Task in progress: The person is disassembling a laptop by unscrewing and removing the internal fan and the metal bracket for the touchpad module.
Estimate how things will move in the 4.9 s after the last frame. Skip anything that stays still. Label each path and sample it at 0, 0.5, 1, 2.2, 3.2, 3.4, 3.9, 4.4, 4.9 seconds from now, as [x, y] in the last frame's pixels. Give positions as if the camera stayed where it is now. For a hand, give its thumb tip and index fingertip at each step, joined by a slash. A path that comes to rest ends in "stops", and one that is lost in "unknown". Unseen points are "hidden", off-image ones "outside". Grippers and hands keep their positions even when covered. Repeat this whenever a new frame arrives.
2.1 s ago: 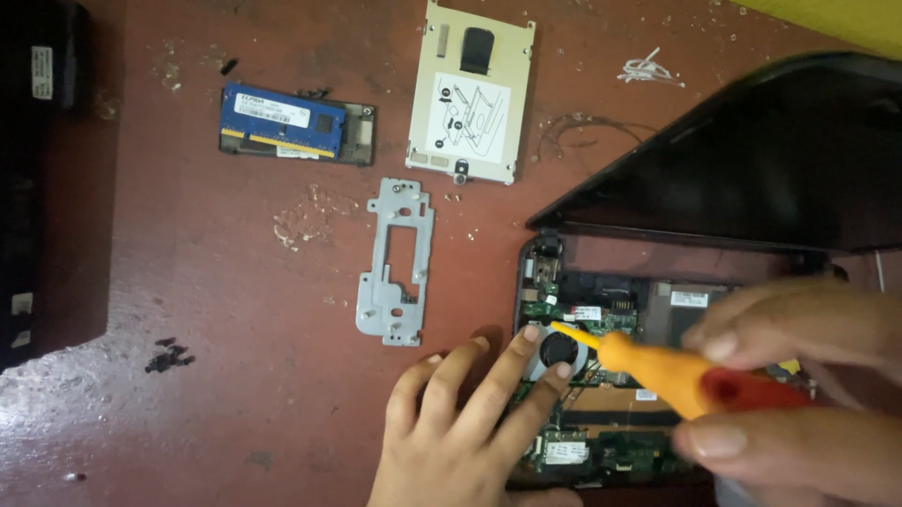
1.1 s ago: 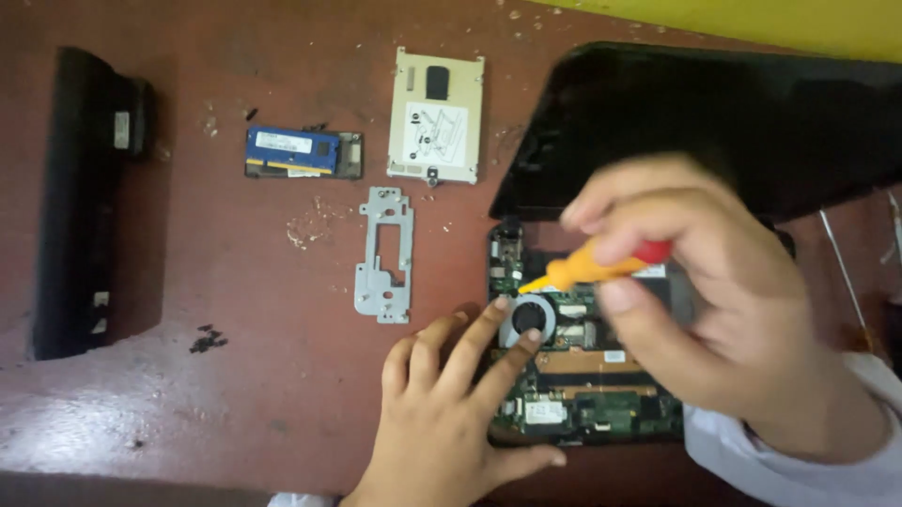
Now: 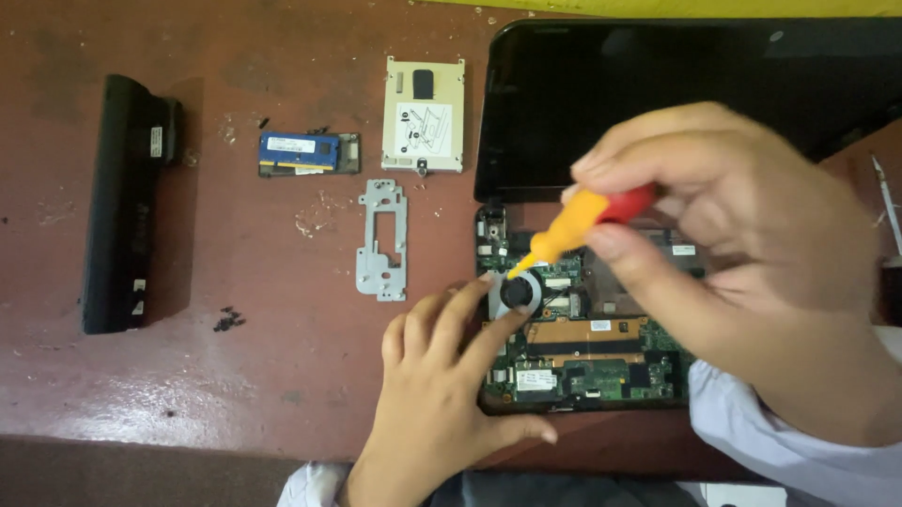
yellow and red screwdriver: [578, 223] [561, 271] [672, 229] [640, 277] [643, 289] [620, 316] [602, 281] [611, 295] [629, 287]
small black screw: hidden [482, 344] hidden hidden [399, 333] stops
left hand: [563, 432]/[521, 311] [482, 352]/[479, 349] [388, 353]/[390, 341] [544, 402]/[539, 365] [544, 388]/[536, 367] [543, 390]/[535, 364] [539, 394]/[537, 368] [539, 386]/[538, 364] [545, 388]/[539, 366]
right hand: [591, 223]/[600, 178] [596, 271]/[597, 235] [715, 229]/[764, 183] [679, 297]/[675, 254] [688, 318]/[689, 277] [654, 365]/[656, 343] [630, 330]/[629, 276] [618, 354]/[637, 321] [627, 328]/[654, 291]

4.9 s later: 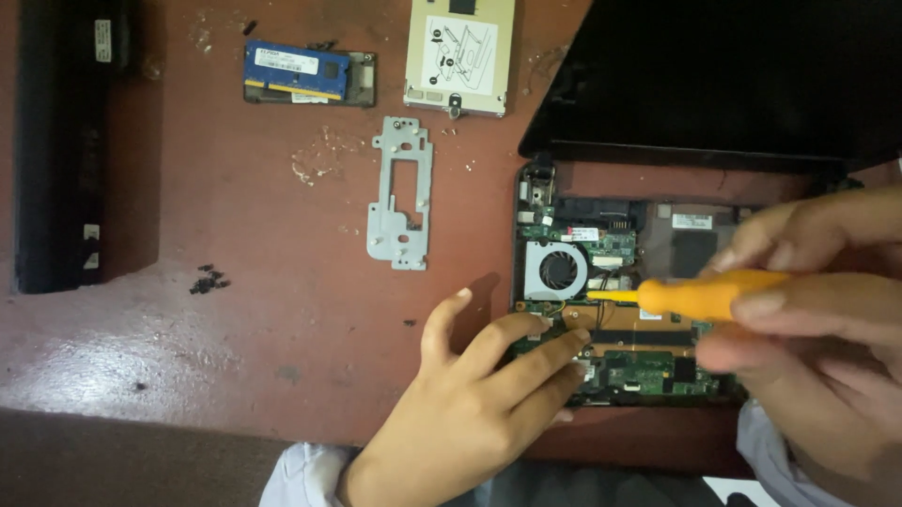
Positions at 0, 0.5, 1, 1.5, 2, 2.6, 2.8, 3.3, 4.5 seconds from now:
yellow and red screwdriver: [705, 297] [686, 320] [698, 314] [702, 302] [708, 316] [714, 304] [707, 307] [716, 295] [719, 292]
right hand: [694, 346]/[742, 309] [725, 358]/[733, 325] [771, 333]/[752, 297] [764, 361]/[710, 291] [704, 416]/[760, 379] [730, 350]/[773, 293] [816, 320]/[776, 309] [812, 395]/[790, 334] [806, 309]/[749, 285]

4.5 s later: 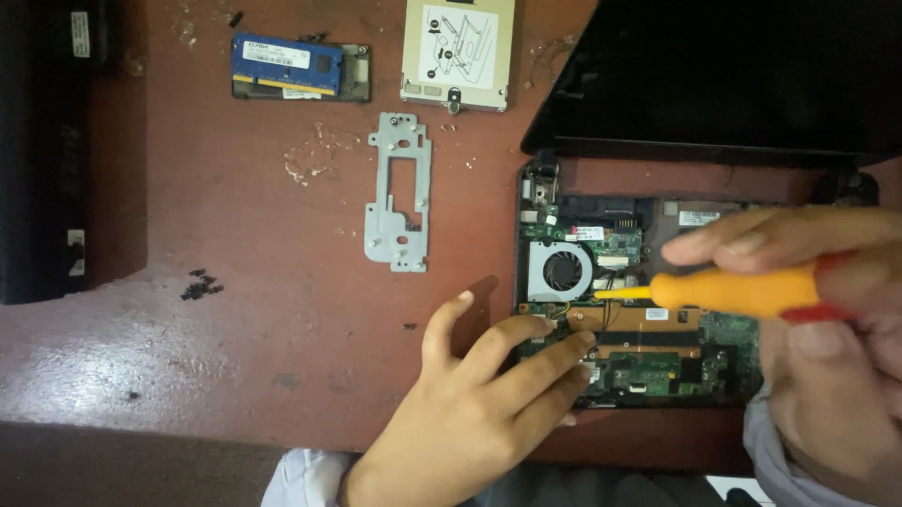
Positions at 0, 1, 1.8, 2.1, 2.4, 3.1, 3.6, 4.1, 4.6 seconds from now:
yellow and red screwdriver: [733, 293] [738, 294] [735, 320] [736, 320] [775, 310] [793, 298] [808, 285] [743, 307] [666, 349]
left hand: [579, 401]/[579, 372] [583, 395]/[578, 374] [581, 396]/[577, 379] [581, 391]/[576, 376] [599, 429]/[562, 396] [453, 348]/[451, 334] [407, 326]/[411, 313] [603, 436]/[565, 344] [585, 414]/[546, 368]
right hand: [826, 311]/[764, 285] [762, 320]/[806, 278] [827, 347]/[744, 289] [742, 370]/[802, 288] [843, 348]/[785, 269] outside/[884, 257] outside/[890, 237] [792, 338]/[810, 307] [597, 360]/[600, 327]

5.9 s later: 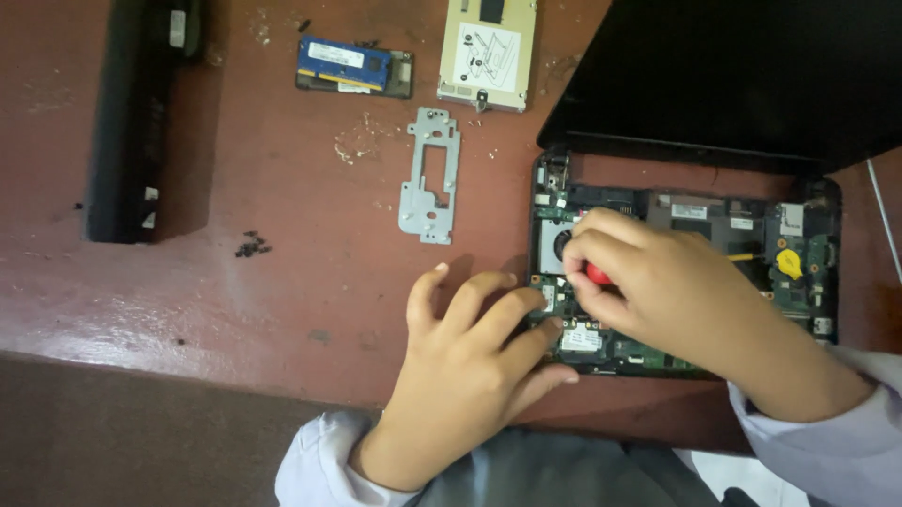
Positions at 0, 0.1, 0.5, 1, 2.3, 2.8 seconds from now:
yellow and red screwdriver: [596, 273] [606, 270] [638, 307] [724, 406] hidden hidden
silver laptop cooling fan: [557, 246] [557, 246] [505, 282] [430, 333] [384, 271] [396, 268]
left hand: [581, 366]/[551, 329] [582, 370]/[551, 332] [568, 350]/[560, 316] [415, 378]/[413, 378] [378, 291]/[380, 292] [391, 288]/[392, 290]
right hand: [585, 275]/[589, 281] [589, 278]/[593, 282] [600, 307]/[607, 307] [670, 401]/[662, 381] [707, 389]/[716, 380] [704, 385]/[718, 378]

